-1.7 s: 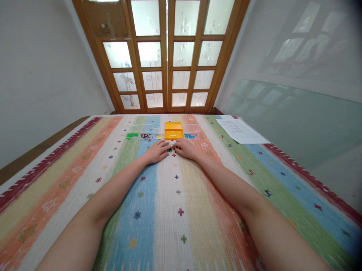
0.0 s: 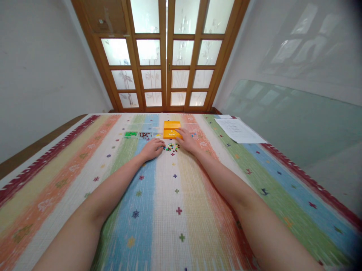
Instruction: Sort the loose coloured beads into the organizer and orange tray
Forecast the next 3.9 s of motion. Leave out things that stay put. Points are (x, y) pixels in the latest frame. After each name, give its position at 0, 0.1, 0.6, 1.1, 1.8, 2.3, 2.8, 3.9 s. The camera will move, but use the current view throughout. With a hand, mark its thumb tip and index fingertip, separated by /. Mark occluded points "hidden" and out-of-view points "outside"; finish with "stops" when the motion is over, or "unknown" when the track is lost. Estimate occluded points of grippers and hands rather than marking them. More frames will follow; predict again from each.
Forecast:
left hand: (163, 148)/(167, 148) (163, 148)/(167, 148) (161, 145)/(164, 145) (156, 142)/(159, 143) stops
right hand: (179, 137)/(175, 131) (179, 137)/(175, 133) (175, 144)/(174, 145) (176, 145)/(174, 146) (174, 146)/(174, 146) (163, 133)/(162, 133) (169, 136)/(167, 137) (172, 143)/(170, 144)

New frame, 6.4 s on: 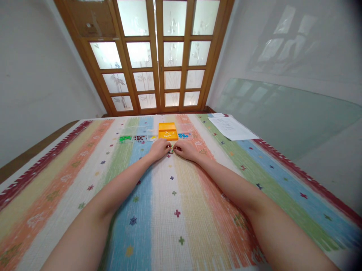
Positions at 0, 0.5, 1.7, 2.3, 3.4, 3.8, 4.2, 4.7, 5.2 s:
left hand: (170, 148)/(170, 149) (166, 146)/(167, 147) (149, 137)/(149, 137) (150, 147)/(151, 147) (150, 147)/(150, 147) (150, 147)/(150, 147) (150, 148)/(150, 147) (150, 148)/(151, 148) (159, 149)/(159, 149)
right hand: (176, 150)/(174, 151) (174, 152)/(173, 153) (175, 151)/(174, 152) (155, 135)/(156, 135) (172, 152)/(169, 153) (171, 153)/(168, 153) (171, 150)/(169, 151) (171, 152)/(169, 153) (184, 136)/(183, 136)

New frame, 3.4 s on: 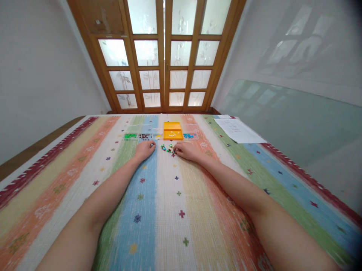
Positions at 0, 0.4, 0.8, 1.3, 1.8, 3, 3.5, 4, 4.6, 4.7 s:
left hand: (155, 146)/(155, 146) (155, 146)/(155, 146) (155, 146)/(155, 146) (155, 146)/(155, 146) (164, 148)/(164, 148) (161, 138)/(162, 138) (158, 136)/(157, 136) (157, 140)/(157, 140) (165, 147)/(166, 147) (166, 147)/(167, 147)
right hand: (177, 151)/(174, 152) (176, 152)/(173, 152) (177, 149)/(174, 150) (176, 152)/(174, 153) (189, 136)/(188, 136) (183, 141)/(182, 142) (176, 155)/(174, 156) (177, 149)/(175, 150) (179, 137)/(177, 137) (180, 140)/(178, 141)

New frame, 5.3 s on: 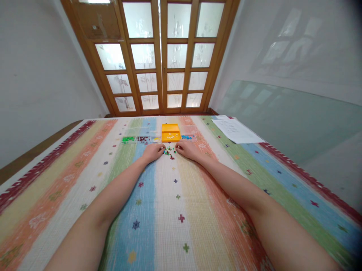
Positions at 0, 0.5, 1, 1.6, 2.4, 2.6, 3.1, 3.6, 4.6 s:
blue bead: hidden hidden hidden hidden (166, 146) (166, 146) (186, 137) hidden hidden
left hand: (164, 150)/(165, 150) (163, 149)/(165, 149) (165, 150)/(168, 148) (165, 149)/(167, 147) (160, 146)/(161, 146) (160, 146)/(161, 146) (162, 150)/(163, 150) (161, 151)/(162, 150) (166, 138)/(166, 136)
right hand: (177, 148)/(176, 149) (177, 136)/(176, 135) (177, 142)/(175, 141) (171, 147)/(169, 146) (168, 148)/(167, 149) (168, 148)/(167, 149) (188, 135)/(186, 136) (185, 136)/(184, 136) (177, 142)/(175, 143)

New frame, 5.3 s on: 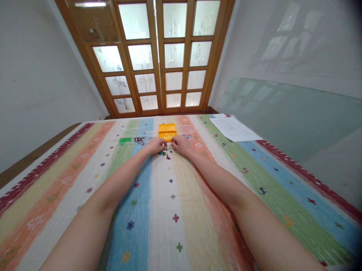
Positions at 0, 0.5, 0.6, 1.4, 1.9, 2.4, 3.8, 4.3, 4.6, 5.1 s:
left hand: (165, 147)/(166, 147) (155, 142)/(155, 141) (149, 139)/(150, 139) (124, 139)/(125, 139) (151, 147)/(153, 146) (156, 151)/(156, 150) (151, 147)/(153, 145) (153, 151)/(155, 150) stops
right hand: (173, 142)/(172, 143) (173, 142)/(172, 144) (173, 143)/(172, 144) (173, 143)/(172, 144) (172, 143)/(172, 144) (172, 143)/(172, 145) (169, 145)/(169, 146) (160, 153)/(158, 152) (163, 151)/(160, 152) (166, 151)/(165, 151)

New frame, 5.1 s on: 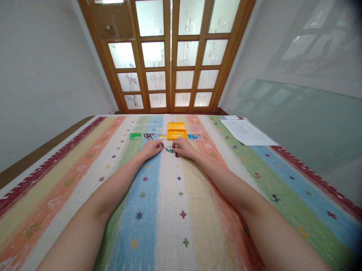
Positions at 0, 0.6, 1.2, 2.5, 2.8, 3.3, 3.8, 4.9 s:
dark red bead: hidden hidden hidden hidden (164, 143) (157, 138) (147, 135) hidden
left hand: (162, 148)/(164, 148) (162, 147)/(164, 148) (148, 135)/(148, 135) (165, 149)/(167, 149) (164, 147)/(165, 147) (157, 140)/(158, 140) (147, 136)/(147, 136) (156, 141)/(158, 142)
right hand: (175, 148)/(173, 149) (177, 144)/(175, 145) (193, 134)/(191, 134) (182, 141)/(180, 141) stops

